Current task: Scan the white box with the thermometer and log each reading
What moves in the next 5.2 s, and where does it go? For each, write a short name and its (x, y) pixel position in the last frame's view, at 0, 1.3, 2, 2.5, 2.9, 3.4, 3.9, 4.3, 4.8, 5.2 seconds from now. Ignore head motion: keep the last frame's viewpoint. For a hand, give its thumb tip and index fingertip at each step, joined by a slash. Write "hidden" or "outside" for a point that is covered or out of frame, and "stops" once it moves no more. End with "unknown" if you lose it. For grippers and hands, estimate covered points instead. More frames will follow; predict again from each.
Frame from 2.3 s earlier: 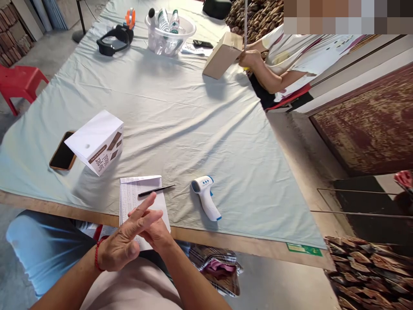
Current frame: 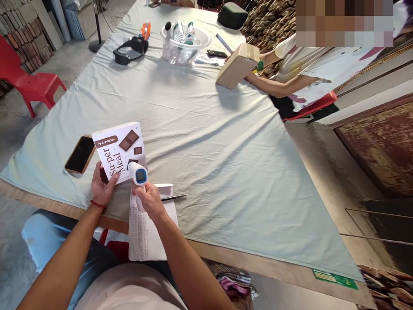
white and blue infrared thermometer: (139, 179) (187, 205) (213, 205) stops
black pen: (170, 198) (170, 198) (167, 196) (188, 205) (173, 209) stops
left hand: (118, 174)/(108, 161) (141, 207)/(147, 200) (141, 207)/(147, 201) (145, 214)/(149, 204) stops
right hand: (133, 187)/(135, 190) (181, 212)/(178, 206) (177, 198)/(171, 194) (168, 197)/(165, 197) (157, 203)/(155, 204) stops

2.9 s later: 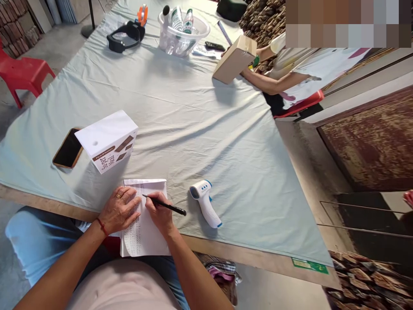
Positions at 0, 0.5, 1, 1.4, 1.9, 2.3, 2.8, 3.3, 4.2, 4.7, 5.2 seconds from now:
white Super Meal box: (108, 141) (108, 141) (108, 141) (108, 141) (108, 141) (108, 141) (108, 141) (106, 143) (115, 156) (112, 154) (113, 146)
white and blue infrared thermometer: (204, 201) (204, 201) (204, 201) (204, 201) (204, 201) (204, 201) (204, 201) (199, 195) (132, 186) (175, 182) (205, 188)
black pen: (165, 205) (164, 205) (164, 205) (164, 204) (165, 204) (166, 204) (168, 199) (154, 191) stops
left hand: (139, 210)/(142, 200) (139, 210)/(142, 200) (139, 210)/(143, 199) (139, 210)/(142, 199) (139, 210)/(142, 198) (139, 211)/(142, 198) (139, 204)/(143, 191) (109, 166)/(90, 150) (105, 172)/(103, 161) (105, 172)/(97, 161) unknown
right hand: (149, 198)/(148, 200) (149, 199)/(147, 201) (149, 198)/(148, 201) (150, 198)/(148, 201) (150, 198)/(148, 201) (151, 198)/(149, 201) (170, 189)/(163, 176) (196, 197)/(200, 195) (128, 194)/(126, 193) (169, 189)/(170, 180) (196, 192)/(204, 185)

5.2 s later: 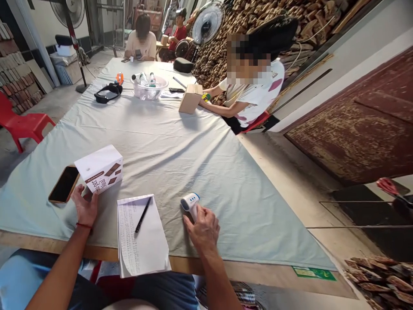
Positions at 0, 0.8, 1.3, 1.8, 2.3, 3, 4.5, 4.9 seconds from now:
white Super Meal box: (103, 180) (104, 170) (104, 170) (104, 170) (104, 170) (104, 170) (104, 170) (97, 168)
white and blue infrared thermometer: (191, 207) (194, 215) (194, 215) (194, 215) (194, 215) (194, 215) (194, 215) (190, 203)
black pen: (143, 216) (161, 225) (154, 226) (154, 227) (154, 226) (156, 227) (157, 224) (159, 216)
right hand: (187, 213)/(193, 205) (150, 217)/(149, 218) (142, 220)/(140, 221) (142, 220)/(141, 222) (142, 219)/(140, 221) (143, 219)/(141, 222) (155, 214)/(147, 206) (189, 210)/(193, 202)

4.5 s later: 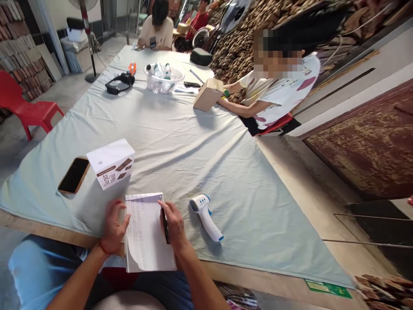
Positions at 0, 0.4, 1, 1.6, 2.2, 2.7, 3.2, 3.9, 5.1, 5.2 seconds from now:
white Super Meal box: (112, 163) (107, 161) (115, 172) (119, 165) (119, 165) (119, 165) (109, 164) (115, 164) (129, 167) (129, 167)
white and blue infrared thermometer: (204, 214) (200, 203) (137, 194) (128, 195) (120, 193) (123, 194) (140, 192) (187, 199) (195, 214) (195, 214)
black pen: (165, 221) (166, 213) (166, 213) (166, 213) (166, 213) (166, 213) (166, 213) (166, 213) (184, 214) (186, 214)
left hand: (125, 212)/(124, 207) (108, 180)/(96, 168) (103, 185)/(100, 177) (98, 178)/(97, 177) unknown
right hand: (163, 211)/(155, 203) (196, 210)/(202, 202) (137, 200)/(130, 204) (121, 206)/(119, 196) (110, 208)/(115, 192) (115, 208)/(118, 195) (130, 203)/(130, 198) (184, 205)/(187, 201) unknown

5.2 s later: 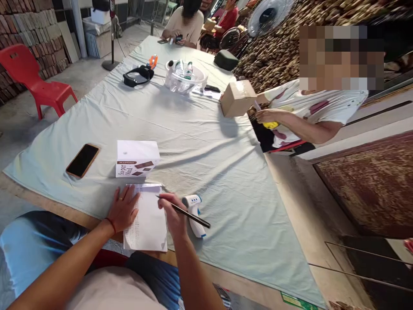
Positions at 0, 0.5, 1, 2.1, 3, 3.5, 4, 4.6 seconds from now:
white Super Meal box: (137, 159) (137, 159) (137, 159) (137, 159) (137, 159) (137, 159) (136, 157) (132, 170)
white and blue infrared thermometer: (194, 213) (194, 213) (194, 213) (194, 213) (194, 213) (194, 213) (190, 207) (142, 205)
black pen: (184, 212) (159, 213) (158, 213) (159, 213) (158, 214) (159, 212) (164, 208) (164, 208)
left hand: (135, 209)/(140, 195) (135, 212)/(138, 201) (135, 212)/(138, 203) (135, 212)/(137, 203) (136, 212)/(138, 203) (131, 202)/(129, 196) (130, 173)/(124, 160) (125, 182)/(120, 172)
right hand: (163, 200)/(159, 198) (145, 204)/(144, 207) (144, 204)/(143, 207) (145, 204)/(145, 207) (146, 204)/(146, 208) (170, 205)/(165, 194) (188, 211)/(191, 211) (140, 205)/(139, 209)

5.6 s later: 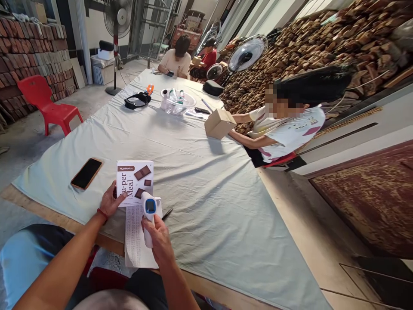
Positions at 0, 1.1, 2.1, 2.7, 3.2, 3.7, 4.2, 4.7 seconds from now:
white Super Meal box: (135, 182) (129, 163) (133, 165) stops
white and blue infrared thermometer: (149, 214) (195, 219) (198, 229) stops
black pen: (166, 215) (166, 215) (182, 217) (161, 221) stops
left hand: (127, 193)/(123, 183) (124, 181)/(113, 170) (137, 225)/(142, 219) stops
right hand: (144, 218)/(142, 218) (190, 223)/(195, 220) (167, 212)/(168, 215) (148, 217)/(148, 220) stops

